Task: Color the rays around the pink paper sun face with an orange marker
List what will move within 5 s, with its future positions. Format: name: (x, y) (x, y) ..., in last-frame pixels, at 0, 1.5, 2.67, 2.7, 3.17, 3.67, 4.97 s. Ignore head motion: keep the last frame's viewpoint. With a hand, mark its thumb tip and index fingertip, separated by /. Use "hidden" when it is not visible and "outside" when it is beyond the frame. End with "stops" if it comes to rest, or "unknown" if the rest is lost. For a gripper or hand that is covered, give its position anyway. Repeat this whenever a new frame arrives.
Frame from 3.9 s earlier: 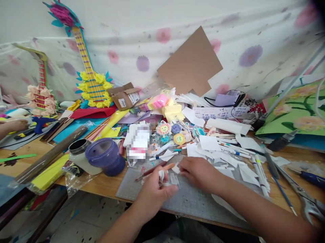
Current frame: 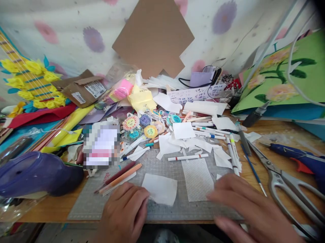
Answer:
white paper square: (159, 189) (175, 187) stops
textured white paper sheet: (198, 179) (171, 131) (176, 131) stops
left hand: (145, 195)/(152, 196) (166, 198)/(168, 195) (179, 158)/(177, 155) (178, 158)/(177, 155) (172, 155)/(172, 155) (173, 156)/(172, 154) (177, 165)/(178, 162)
right hand: (210, 211)/(203, 193) (189, 138)/(182, 121) (184, 150)/(194, 149) (184, 150)/(194, 148) (193, 142)/(196, 140) (227, 184)/(216, 171) unknown

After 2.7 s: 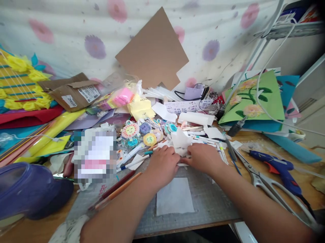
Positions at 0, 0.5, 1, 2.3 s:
left hand: (178, 165)/(176, 163) (172, 163)/(171, 163) (173, 164)/(172, 162) (179, 173)/(180, 169)
right hand: (182, 158)/(191, 156) (190, 150)/(192, 148) (222, 188)/(212, 176) unknown

